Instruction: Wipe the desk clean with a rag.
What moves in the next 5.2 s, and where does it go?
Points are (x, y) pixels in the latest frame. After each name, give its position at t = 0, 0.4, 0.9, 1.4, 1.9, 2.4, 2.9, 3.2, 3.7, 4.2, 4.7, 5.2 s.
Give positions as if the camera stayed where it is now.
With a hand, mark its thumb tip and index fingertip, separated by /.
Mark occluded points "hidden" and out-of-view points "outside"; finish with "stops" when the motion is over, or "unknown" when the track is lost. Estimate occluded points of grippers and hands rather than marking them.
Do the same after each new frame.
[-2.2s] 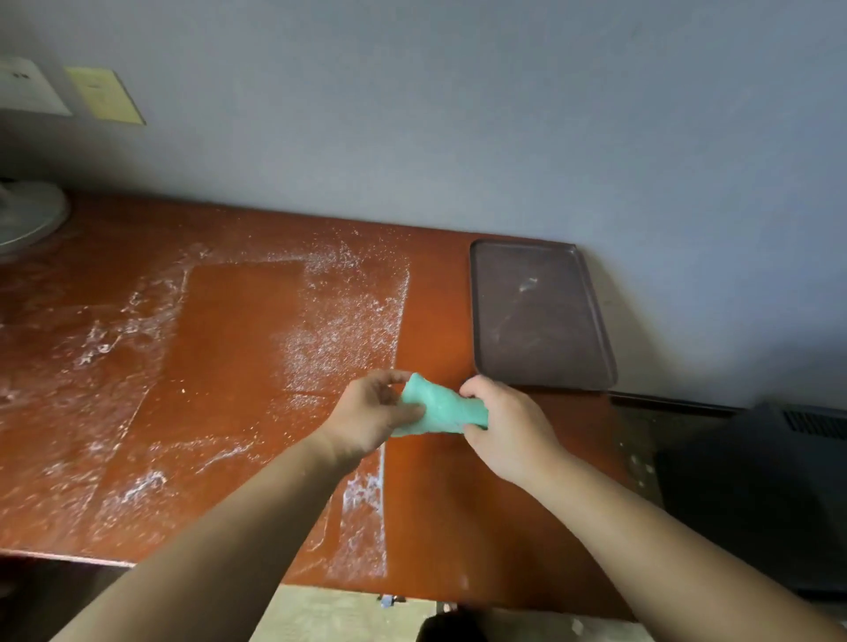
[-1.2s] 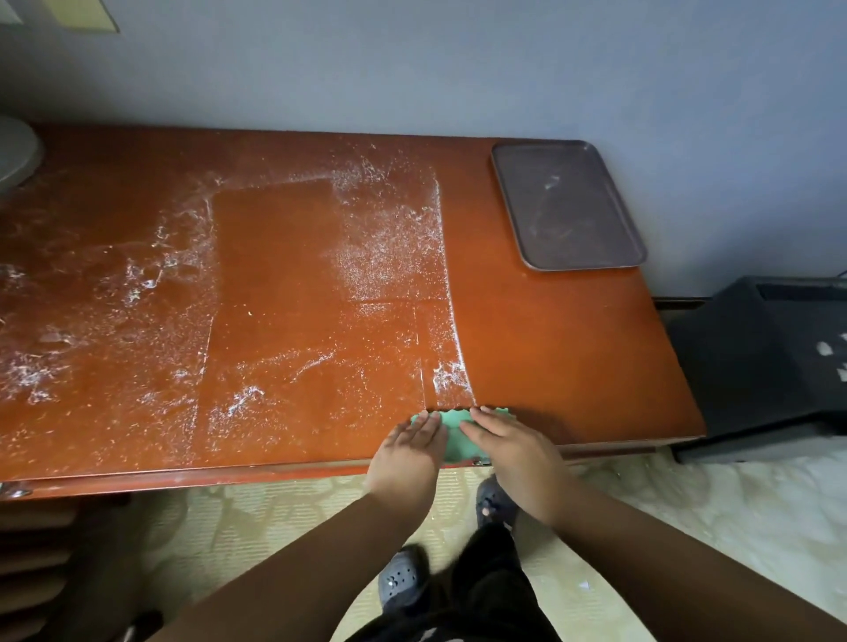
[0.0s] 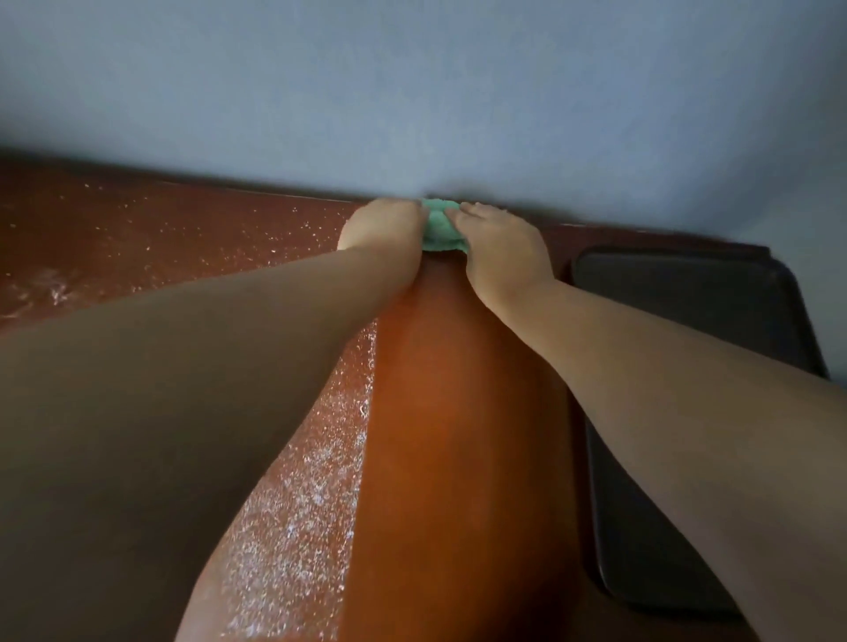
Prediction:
green cleaning rag: (441, 226) (431, 257) (401, 591) outside outside (285, 508) (345, 212) (326, 266) outside outside outside (185, 433)
left hand: (396, 222)/(407, 202) (384, 265)/(399, 244) (352, 608)/(381, 549) outside outside (226, 535)/(270, 462) (296, 220)/(318, 196) (265, 286)/(301, 250) outside/(247, 606) outside outside (111, 462)/(174, 400)
right hand: (479, 230)/(450, 192) (467, 274)/(443, 246) (447, 639)/(416, 594) outside outside (332, 566)/(300, 517) (374, 210)/(356, 188) (351, 273)/(338, 252) outside outside outside (217, 442)/(197, 399)

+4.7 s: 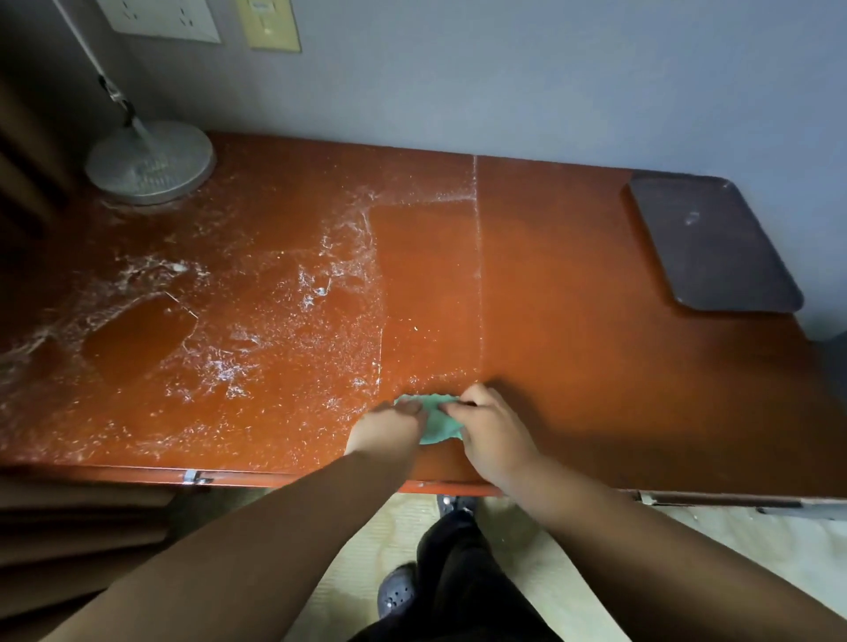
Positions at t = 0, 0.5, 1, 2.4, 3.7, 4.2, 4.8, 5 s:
green cleaning rag: (435, 418) (457, 253) (460, 154) (363, 473) (417, 149) (400, 260) (340, 441) (303, 462)
left hand: (395, 433)/(416, 404) (425, 264)/(438, 246) (431, 158)/(439, 149) (320, 483)/(355, 460) (397, 148)/(404, 148) (370, 268)/(384, 258) (301, 450)/(327, 437) (264, 469)/(300, 452)
right hand: (466, 417)/(438, 398) (480, 252)/(461, 237) (478, 154)/(462, 142) (392, 481)/(368, 445) (436, 148)/(426, 144) (418, 259)/(404, 246) (362, 455)/(347, 425) (328, 475)/(312, 446)

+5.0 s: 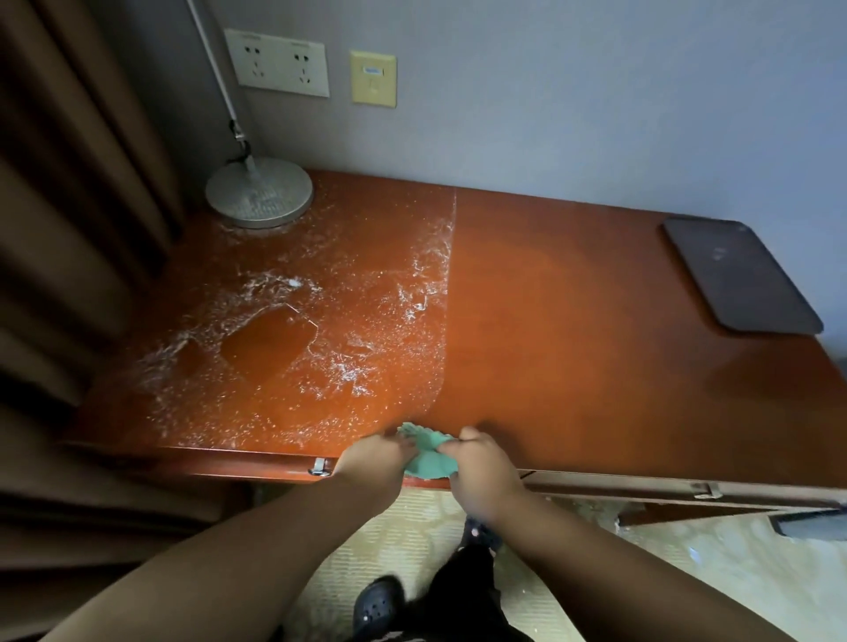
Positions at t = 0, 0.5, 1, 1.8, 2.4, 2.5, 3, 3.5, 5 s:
green cleaning rag: (427, 451) (414, 395) (424, 237) (427, 254) (394, 403) (373, 416) (336, 392) (375, 234) (321, 438)
left hand: (394, 457)/(417, 445) (371, 405)/(398, 382) (395, 237)/(407, 229) (403, 255)/(415, 249) (351, 467)/(365, 440) (360, 444)/(368, 420) (312, 395)/(331, 382) (350, 229)/(360, 230) (290, 446)/(310, 436)
right hand: (458, 461)/(435, 437) (444, 397)/(420, 377) (442, 234)/(429, 223) (448, 256)/(432, 242) (414, 416)/(402, 393) (390, 428)/(380, 405) (358, 391)/(340, 373) (392, 230)/(378, 221) (309, 453)/(326, 426)

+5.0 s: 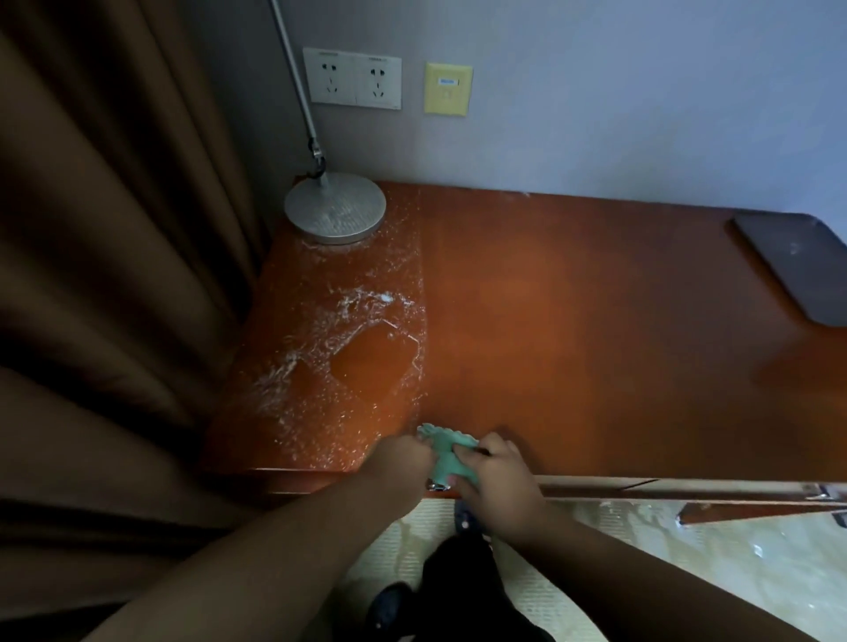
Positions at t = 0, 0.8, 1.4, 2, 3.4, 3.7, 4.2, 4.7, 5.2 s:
green cleaning rag: (447, 454) (404, 386) (418, 200) (415, 228) (307, 414) (274, 378) (358, 369) (272, 357) (269, 350)
left hand: (418, 463)/(429, 452) (379, 383)/(401, 356) (406, 194)/(406, 198) (402, 224)/(400, 228) (152, 419)/(162, 418) (130, 393)/(136, 388) (153, 398)/(169, 394) (93, 379)/(106, 367) (169, 401)/(175, 404)
right hand: (446, 470)/(450, 441) (428, 389)/(402, 366) (429, 207)/(414, 194) (426, 227)/(413, 218) (302, 444)/(317, 399) (277, 387)/(285, 350) (354, 398)/(362, 359) (282, 357)/(278, 330) (274, 370)/(269, 347)

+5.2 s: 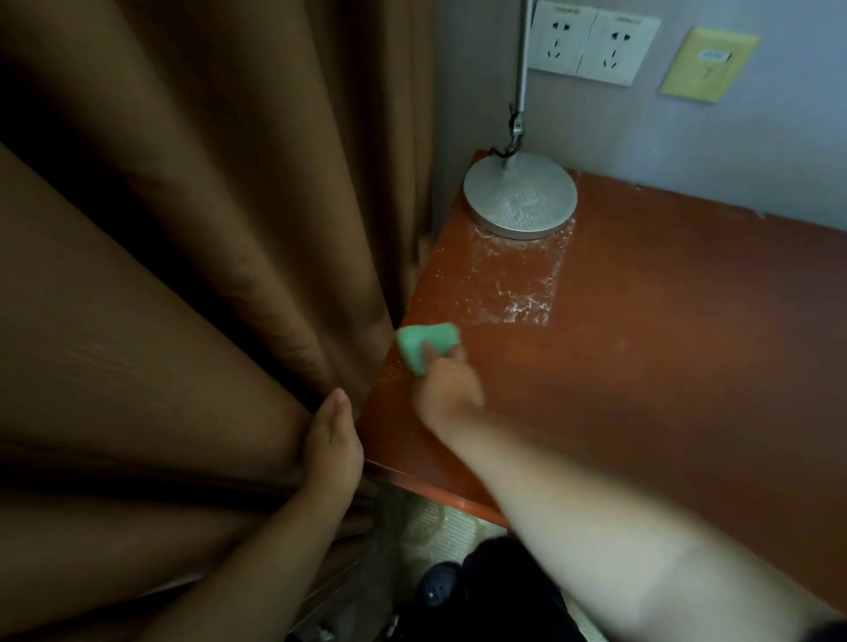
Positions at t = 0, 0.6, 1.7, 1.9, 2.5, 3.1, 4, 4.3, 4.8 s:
green cleaning rag: (427, 347) (625, 307) (569, 241) (483, 242) (473, 235) (448, 232) (431, 463) (608, 467) outside
left hand: (337, 386)/(335, 382) (410, 351)/(362, 329) (417, 361)/(388, 389) (417, 356)/(391, 400) (419, 353)/(371, 345) (412, 346)/(368, 348) (411, 365)/(420, 363) (594, 454)/(586, 402) outside
right hand: (430, 372)/(426, 342) (623, 332)/(628, 301) (554, 265)/(567, 245) (465, 259)/(481, 244) (478, 248)/(470, 226) (454, 252)/(447, 225) (440, 466)/(406, 425) (622, 461)/(602, 401) outside

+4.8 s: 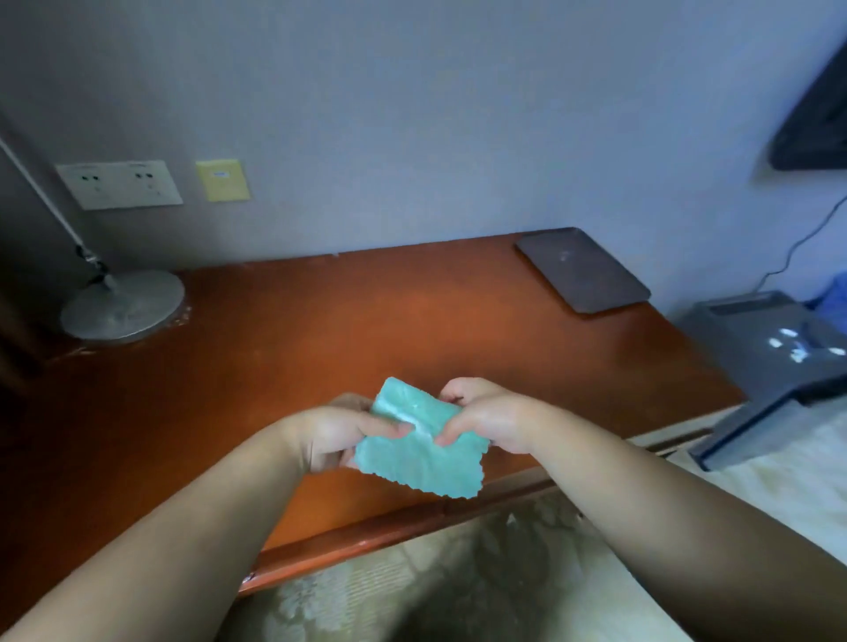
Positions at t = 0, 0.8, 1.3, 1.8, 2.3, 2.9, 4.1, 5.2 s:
green cleaning rag: (421, 441) (553, 373) (498, 357) (641, 362) (653, 375) (672, 370) (400, 443) (300, 361)
left hand: (415, 437)/(417, 427) (539, 328)/(556, 379) (500, 349)/(512, 359) (568, 378)/(546, 363) (588, 399)/(561, 383) (542, 414)/(517, 403) (307, 533)/(282, 516) (194, 546)/(150, 567)
right hand: (436, 446)/(432, 416) (581, 363)/(561, 359) (518, 375)/(511, 329) (648, 366)/(648, 345) (666, 386)/(661, 368) (677, 382)/(683, 361) (405, 464)/(407, 433) (311, 367)/(306, 358)

